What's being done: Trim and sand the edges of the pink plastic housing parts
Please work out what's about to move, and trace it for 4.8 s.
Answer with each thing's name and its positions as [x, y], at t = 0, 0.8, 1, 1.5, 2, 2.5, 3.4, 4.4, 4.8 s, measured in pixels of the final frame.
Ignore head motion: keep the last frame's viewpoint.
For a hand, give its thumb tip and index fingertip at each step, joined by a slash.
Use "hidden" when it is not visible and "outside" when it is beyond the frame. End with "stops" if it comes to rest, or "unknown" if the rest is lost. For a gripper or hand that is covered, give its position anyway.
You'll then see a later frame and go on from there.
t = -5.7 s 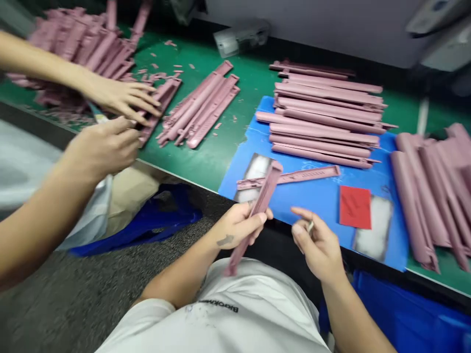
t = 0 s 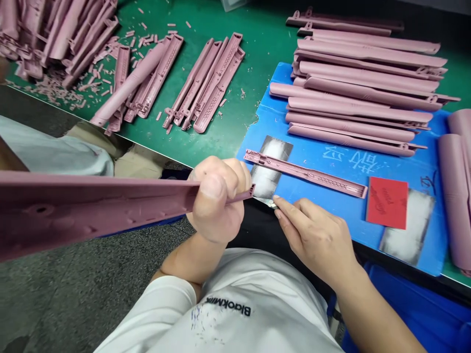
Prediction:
pink plastic housing half: [118, 206] [129, 198] [132, 209] [139, 204] [147, 183] [157, 176] [174, 190] [189, 203] [191, 201]
small trimming knife: [268, 202] [272, 203] [272, 203] [274, 200] [278, 204] [280, 203] [279, 207] [270, 205] [270, 204]
left hand: [214, 167]/[226, 199] [230, 164]/[231, 203] [234, 168]/[234, 203] [241, 169]/[238, 204] [249, 161]/[242, 202] [270, 167]/[252, 203] [271, 171]/[254, 204] [285, 176]/[259, 207] [285, 175]/[259, 206]
right hand: [280, 214]/[273, 199] [285, 214]/[278, 200] [285, 214]/[278, 200] [287, 209]/[282, 196] [287, 214]/[281, 200] [292, 207]/[284, 203] [281, 213]/[282, 205] [276, 209]/[269, 195] [276, 207]/[269, 194]

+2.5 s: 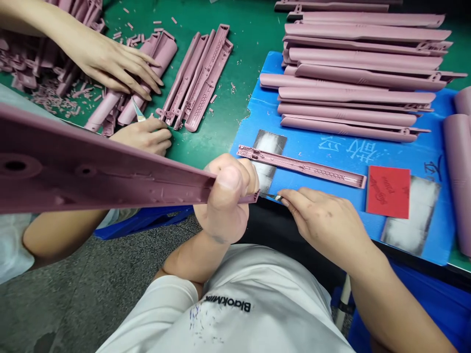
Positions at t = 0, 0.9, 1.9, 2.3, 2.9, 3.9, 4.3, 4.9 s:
pink plastic housing half: [118, 174] [137, 188] [154, 201] [156, 199] [160, 198] [160, 199] [155, 203] [157, 186]
small trimming knife: [275, 198] [274, 202] [265, 200] [265, 199] [266, 200] [267, 203] [265, 201] [266, 196]
left hand: [241, 158]/[237, 198] [243, 163]/[238, 199] [258, 167]/[243, 202] [258, 166]/[244, 201] [262, 165]/[246, 201] [268, 167]/[250, 201] [271, 172]/[251, 202] [256, 163]/[247, 198]
right hand: [287, 202]/[280, 197] [274, 208]/[277, 200] [270, 204]/[264, 190] [271, 202]/[264, 190] [270, 202]/[263, 190] [270, 206]/[263, 191] [270, 204]/[264, 190] [273, 199]/[268, 189]

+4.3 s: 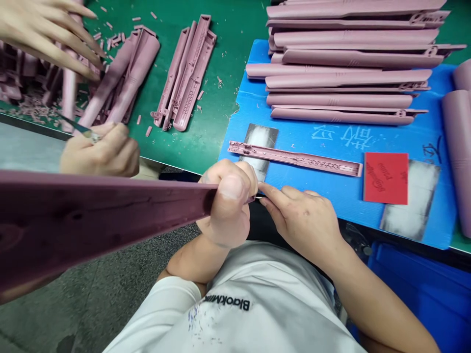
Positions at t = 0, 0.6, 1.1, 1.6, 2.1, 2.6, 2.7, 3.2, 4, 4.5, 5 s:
pink plastic housing half: [118, 216] [121, 196] [190, 132] hidden hidden hidden hidden hidden hidden hidden [243, 160]
small trimming knife: [260, 197] [260, 193] [301, 210] [334, 224] [336, 220] [326, 215] [323, 212] [312, 208] [309, 207] [305, 204] [307, 198]
left hand: [246, 171]/[237, 202] [231, 162]/[233, 198] [267, 104]/[256, 179] unknown
right hand: [264, 200]/[259, 186] [267, 195]/[262, 185] [292, 213]/[288, 199] [305, 223]/[312, 202] [308, 224]/[313, 200] [318, 214]/[313, 196] [318, 213]/[312, 194] [317, 212]/[307, 197] [315, 211]/[303, 198] [314, 208]/[303, 197] [314, 204]/[311, 191]

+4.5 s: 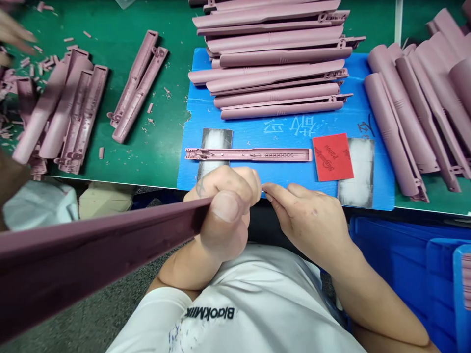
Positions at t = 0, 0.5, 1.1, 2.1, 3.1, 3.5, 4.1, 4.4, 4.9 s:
pink plastic housing half: [129, 245] [113, 163] [89, 164] [105, 195] [122, 130] [124, 134] [98, 169] [144, 170] [240, 190]
small trimming knife: [266, 195] [265, 189] [266, 197] [258, 193] [274, 200] [276, 198] [271, 199] [277, 206] [331, 195]
left hand: [246, 181]/[237, 215] [207, 134]/[219, 190] [186, 140]/[207, 193] [226, 166]/[227, 204] [146, 108]/[196, 170] [156, 118]/[192, 170] [176, 148]/[204, 191] [162, 149]/[207, 192] [190, 179]/[209, 174]
right hand: [273, 197]/[264, 188] [270, 193]/[269, 182] [265, 201]/[259, 193] [263, 195]/[265, 190] [260, 201]/[252, 195] [261, 203]/[259, 191] [257, 205]/[260, 185] [257, 207]/[257, 209] [320, 194]/[308, 188]

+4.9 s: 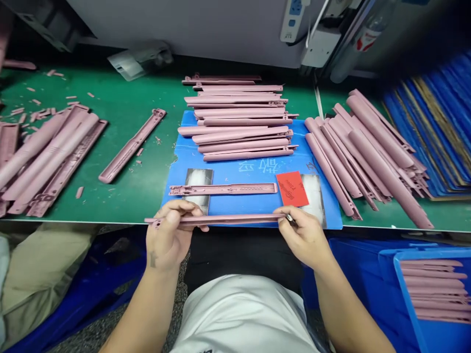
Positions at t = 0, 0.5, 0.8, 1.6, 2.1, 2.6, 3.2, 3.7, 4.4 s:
pink plastic housing half: [224, 189] [224, 189] [232, 186] [229, 186] [236, 191] [234, 193] [173, 118] [169, 162] [194, 168]
pink plastic housing half: [217, 220] [226, 202] [233, 197] [229, 195] [234, 199] [233, 201] [194, 137] [213, 149] [204, 160]
small trimming knife: [290, 219] [283, 204] [294, 198] [281, 153] [281, 153] [285, 156] [308, 165] stops
left hand: [173, 213]/[189, 208] [184, 197]/[183, 193] [219, 202]/[219, 184] [233, 156]/[235, 121] [235, 199]/[235, 185] [237, 205]/[239, 189] [204, 147]/[198, 153] [165, 140]/[185, 154] [186, 150]/[210, 154]
right hand: [282, 218]/[274, 214] [270, 201]/[269, 199] [283, 194]/[280, 190] [281, 151]/[282, 147] [278, 151]/[280, 142] [283, 156]/[282, 148] [259, 178]/[263, 163] [236, 199]/[235, 196] [224, 212]/[222, 209]

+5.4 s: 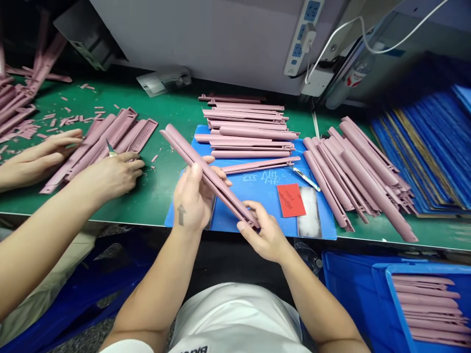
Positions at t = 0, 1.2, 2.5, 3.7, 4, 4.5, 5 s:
pink plastic housing half: [206, 177] [252, 181] [255, 162] [305, 170] [305, 170] [305, 170] hidden
pink plastic housing half: [212, 175] [251, 178] [256, 157] [293, 163] [293, 163] [293, 163] hidden
small trimming knife: [306, 178] hidden [292, 181] hidden hidden hidden hidden
red sandpaper square: [291, 200] [291, 200] [291, 200] [291, 200] [291, 200] [329, 213] [391, 235]
paired pink housing shells: [326, 188] [326, 188] [326, 188] [326, 188] [326, 188] [325, 186] [297, 178]
left hand: [202, 160]/[215, 162] [219, 191]/[216, 182] [248, 167]/[254, 156] [276, 260]/[287, 253] [270, 241]/[280, 234] [309, 166]/[312, 164] [293, 184]/[277, 171]
right hand: [237, 225]/[238, 209] [286, 187]/[285, 179] [304, 183]/[302, 186] [436, 226]/[428, 226] [334, 223]/[334, 204] [341, 233]/[326, 199] [390, 238]/[380, 224]

